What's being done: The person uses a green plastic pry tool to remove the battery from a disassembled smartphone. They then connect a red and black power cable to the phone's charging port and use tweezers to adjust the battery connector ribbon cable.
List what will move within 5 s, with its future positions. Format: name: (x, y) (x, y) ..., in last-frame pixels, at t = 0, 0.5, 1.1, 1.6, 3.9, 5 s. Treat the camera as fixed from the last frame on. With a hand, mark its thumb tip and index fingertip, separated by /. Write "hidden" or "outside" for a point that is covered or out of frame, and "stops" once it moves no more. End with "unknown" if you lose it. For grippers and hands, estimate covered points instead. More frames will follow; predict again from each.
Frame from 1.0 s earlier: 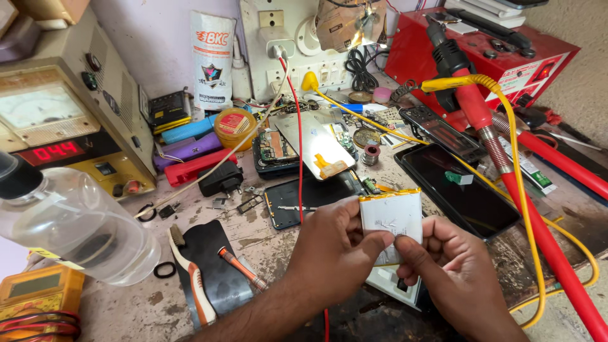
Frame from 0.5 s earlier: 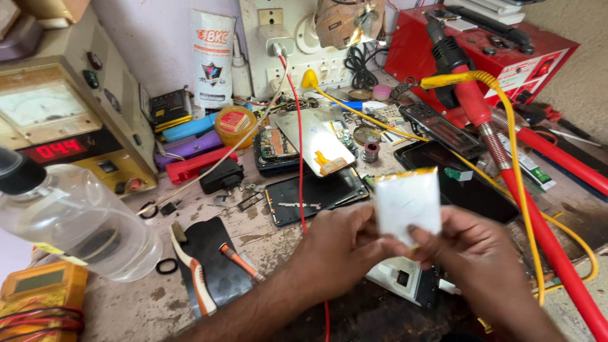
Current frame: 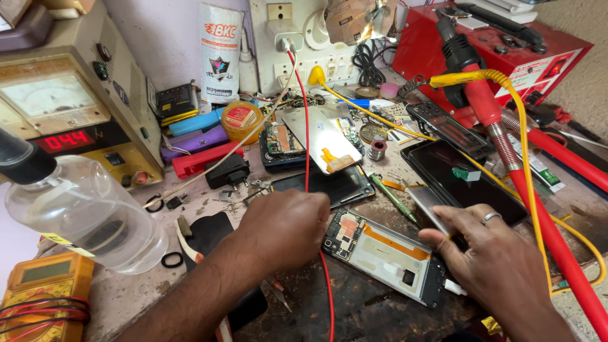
opened smartphone with orange ribbon cable: (383, 256) (382, 257) (388, 261) (401, 268) (388, 258) (402, 263)
left hand: (323, 227)/(319, 225) (324, 230)/(316, 238) (351, 238)/(333, 217) (389, 255)/(379, 229) unknown
right hand: (429, 235)/(443, 211) (398, 304)/(417, 254) (395, 303)/(424, 255) (394, 294)/(418, 253) (394, 302)/(422, 262) (414, 235)/(400, 245)

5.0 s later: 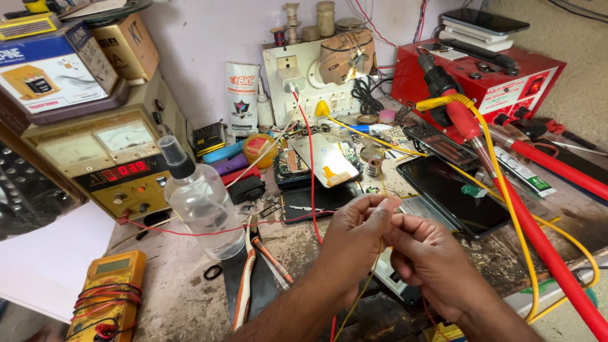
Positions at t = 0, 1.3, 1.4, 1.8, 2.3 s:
thin yellow power lead: (369, 278) (427, 184) (413, 211) (381, 232) (380, 239)
thin red power lead: (204, 233) (446, 255) (409, 264) (375, 277) (371, 255)
left hand: (386, 200)/(397, 201) (375, 216)/(394, 199) (371, 227)/(380, 218) (352, 238)/(354, 237) (352, 243)/(354, 243)
right hand: (385, 225)/(376, 235) (492, 287)/(483, 268) (470, 295)/(469, 277) (429, 267)/(454, 277) (425, 249)/(421, 234)

